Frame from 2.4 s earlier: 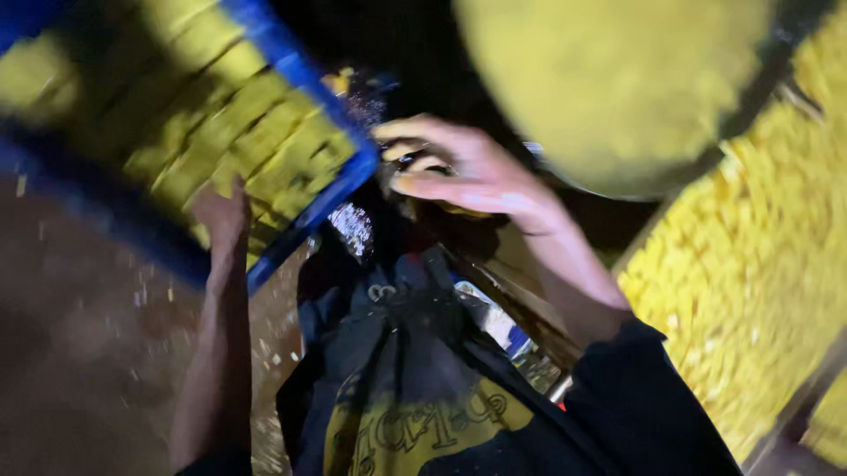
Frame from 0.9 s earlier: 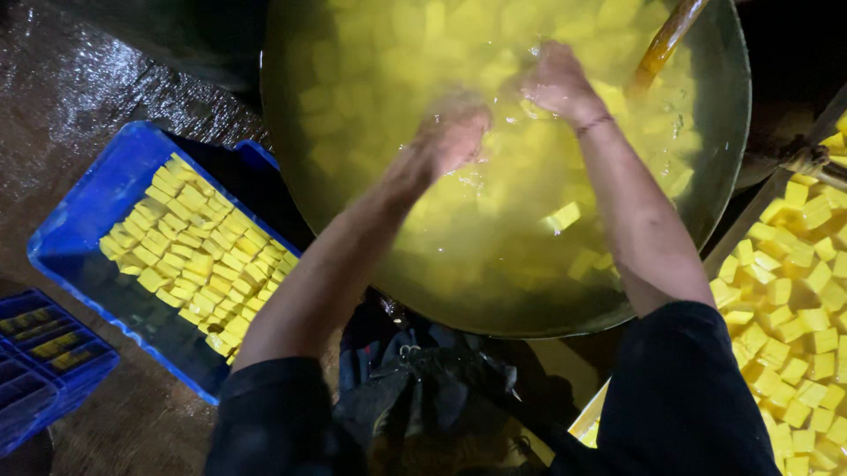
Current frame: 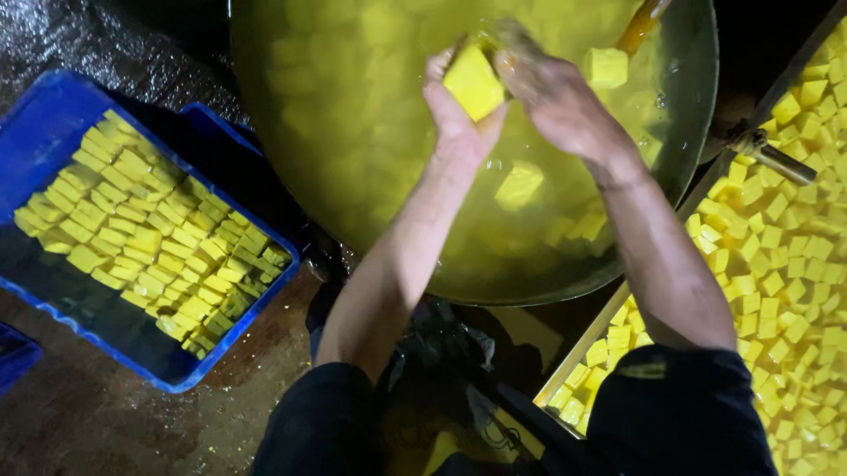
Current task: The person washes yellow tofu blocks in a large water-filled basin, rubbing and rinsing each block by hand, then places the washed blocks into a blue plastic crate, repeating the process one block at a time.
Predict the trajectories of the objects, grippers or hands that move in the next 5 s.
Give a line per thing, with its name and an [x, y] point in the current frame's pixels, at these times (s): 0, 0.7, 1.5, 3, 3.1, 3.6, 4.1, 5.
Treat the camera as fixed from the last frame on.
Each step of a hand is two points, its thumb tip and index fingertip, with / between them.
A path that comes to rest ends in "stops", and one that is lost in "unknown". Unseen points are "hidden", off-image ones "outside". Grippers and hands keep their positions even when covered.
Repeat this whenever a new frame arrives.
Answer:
stack of yellow tofu blocks: [474, 82] [339, 51] [212, 139] hidden hidden hidden hidden hidden
handful of yellow tofu blocks: hidden [429, 111] [343, 123] hidden hidden hidden hidden hidden
handful of yellow tofu blocks: hidden hidden hidden hidden hidden hidden [581, 43] outside
left hand: [444, 47]/[469, 38] [283, 29]/[308, 8] [165, 142]/[178, 99] [196, 212]/[178, 206] [253, 193]/[234, 177] [492, 169]/[497, 143] [485, 125]/[485, 83] [498, 20]/outside
right hand: [497, 94]/[503, 56] [434, 131]/[437, 109] [341, 128]/[330, 106] [247, 292]/[236, 244] [331, 297]/[320, 243] [548, 194]/[551, 184] [563, 33]/[563, 22] outside

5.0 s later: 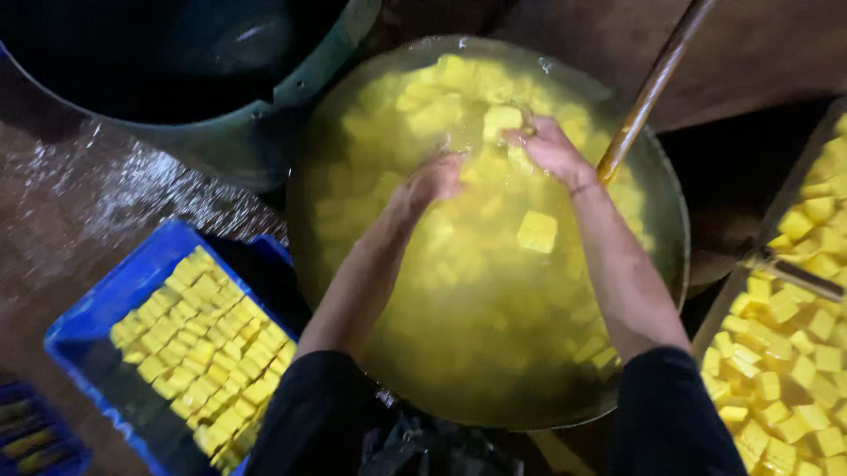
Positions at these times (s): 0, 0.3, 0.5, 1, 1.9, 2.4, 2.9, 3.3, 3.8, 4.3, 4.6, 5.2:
stack of yellow tofu blocks: hidden [463, 146] [451, 143] [468, 183] [250, 262] [262, 367] [227, 403] hidden hidden hidden hidden hidden
handful of yellow tofu blocks: [506, 131] [538, 155] [519, 169] hidden hidden hidden hidden hidden hidden hidden hidden hidden
handful of yellow tofu blocks: hidden hidden hidden hidden hidden hidden hidden hidden hidden hidden [597, 219] [487, 129]
left hand: [483, 177]/[486, 145] [474, 135]/[475, 112] [433, 136]/[446, 122] [438, 160]/[461, 145] [219, 267]/[225, 228] [231, 337]/[267, 308] [280, 418]/[249, 421] [267, 417]/[243, 405] [488, 336]/[501, 313] [495, 304]/[511, 289] [542, 257]/[559, 248] [471, 192]/[472, 184]
right hand: [492, 128]/[498, 117] [529, 159]/[524, 150] [516, 176]/[515, 161] [459, 164]/[466, 151] [366, 224]/[360, 204] [229, 402]/[221, 336] [219, 411]/[231, 369] [224, 398]/[227, 363] [569, 318]/[573, 290] [566, 319]/[554, 289] [579, 200]/[580, 194] [475, 138]/[476, 120]

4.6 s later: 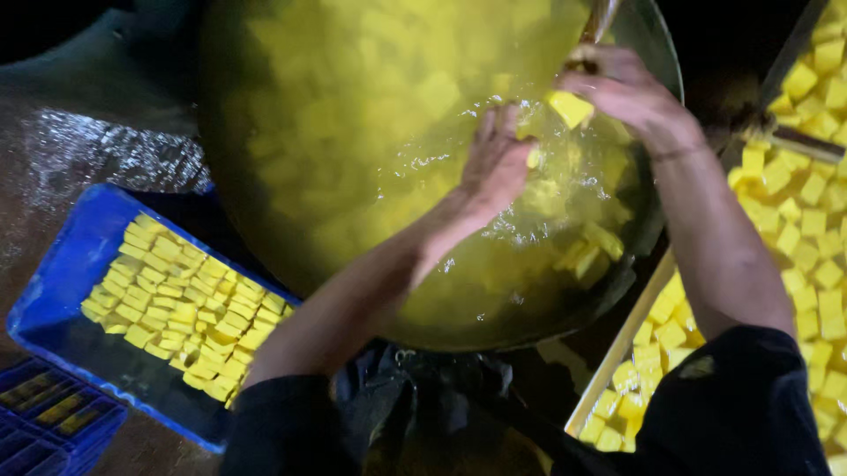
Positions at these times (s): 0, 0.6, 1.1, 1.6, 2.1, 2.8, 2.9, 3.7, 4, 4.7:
stack of yellow tofu blocks: hidden [431, 106] [391, 89] [351, 74] [223, 120] [206, 208] [221, 213] [183, 296] [232, 292] hidden
handful of yellow tofu blocks: [570, 106] [427, 3] [431, 99] hidden hidden hidden hidden hidden hidden hidden
handful of yellow tofu blocks: hidden hidden hidden hidden [379, 72] [276, 199] [251, 238] hidden hidden hidden
left hand: [511, 160]/[529, 148] [420, 93]/[422, 83] [366, 62]/[377, 45] [319, 64]/[334, 41] [172, 131]/[184, 89] [167, 223]/[170, 182] [196, 226]/[200, 190] [156, 299]/[191, 262] [200, 277]/[239, 290] [457, 225]/[477, 206]
right hand: [548, 85]/[550, 77] [414, 18]/outside [405, 78]/[403, 59] [493, 153]/[492, 100] [371, 95]/[377, 78] [283, 197]/[265, 181] [266, 232]/[251, 212] [116, 338]/[146, 319] [204, 309]/[209, 267] [560, 224]/[572, 193]

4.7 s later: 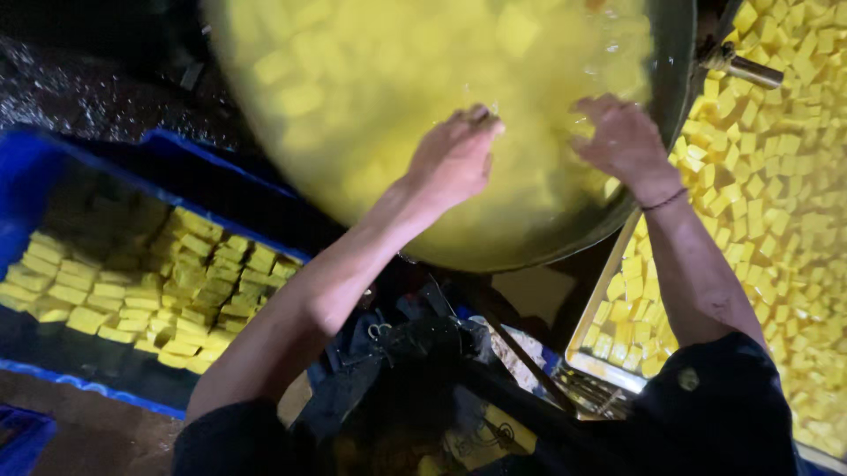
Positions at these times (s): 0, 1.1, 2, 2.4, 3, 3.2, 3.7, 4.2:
stack of yellow tofu blocks: hidden hidden [451, 6] outside [208, 29] [154, 83] [172, 193] [147, 288]
handful of yellow tofu blocks: hidden hidden hidden hidden outside outside [192, 219] hidden
left hand: [478, 148]/[498, 125] [478, 96]/[501, 58] outside outside [143, 40]/outside [81, 104]/[89, 50] [161, 193]/[151, 152] [117, 300]/[172, 264]
right hand: [566, 145]/[574, 115] outside [482, 7]/outside outside outside outside [223, 235]/[153, 175] [107, 329]/[115, 316]

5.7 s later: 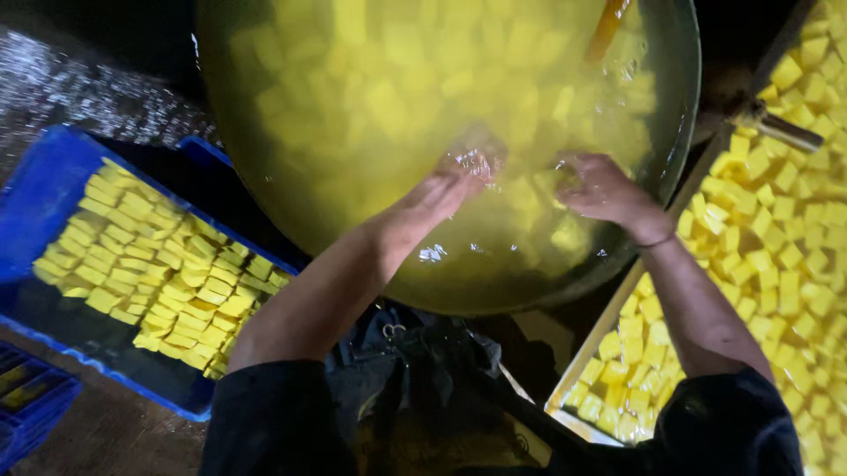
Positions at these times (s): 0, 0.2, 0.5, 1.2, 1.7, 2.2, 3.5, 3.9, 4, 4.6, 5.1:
stack of yellow tofu blocks: hidden hidden hidden [421, 32] [405, 41] [176, 51] [178, 188] [147, 231] [139, 231] hidden hidden
handful of yellow tofu blocks: hidden [568, 111] [551, 91] [498, 27] hidden hidden hidden hidden hidden hidden hidden
left hand: [461, 129]/[486, 126] [469, 134]/[486, 123] [460, 115]/[469, 99] outside [363, 20]/outside [114, 56]/[134, 9] [145, 176]/[163, 141] [93, 231]/[148, 193] [68, 242]/[129, 206] [150, 210]/[128, 216] [340, 182]/[341, 170]
right hand: [560, 192]/[549, 161] [565, 98]/[558, 85] outside [488, 22]/[479, 4] outside [341, 31]/outside [160, 210]/[122, 168] [101, 270]/[111, 252] [119, 259]/[135, 226] [204, 215]/[192, 177] [421, 115]/[397, 75]

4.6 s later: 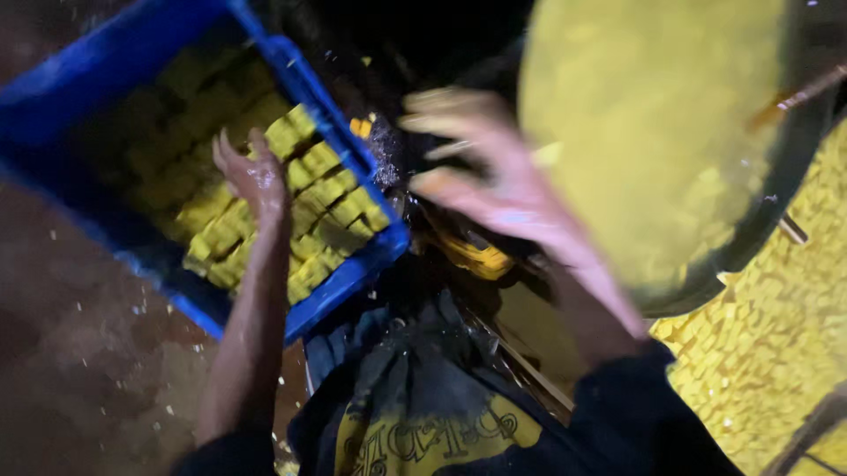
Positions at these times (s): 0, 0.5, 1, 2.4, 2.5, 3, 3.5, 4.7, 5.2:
stack of yellow tofu blocks: hidden hidden hidden outside outside outside [412, 41] [144, 203] [234, 157]
left hand: [262, 114]/[224, 110] [481, 156]/[483, 144] [519, 15]/[528, 3] outside outside outside [387, 41]/outside [220, 219]/[172, 208] [221, 209]/[176, 202]
right hand: [431, 160]/[424, 114] [570, 119]/[568, 75] outside [597, 46]/[593, 7] [590, 57]/[585, 10] [532, 54]/[541, 30] [551, 71]/[546, 46] [110, 210]/[138, 195] [247, 217]/[222, 179]

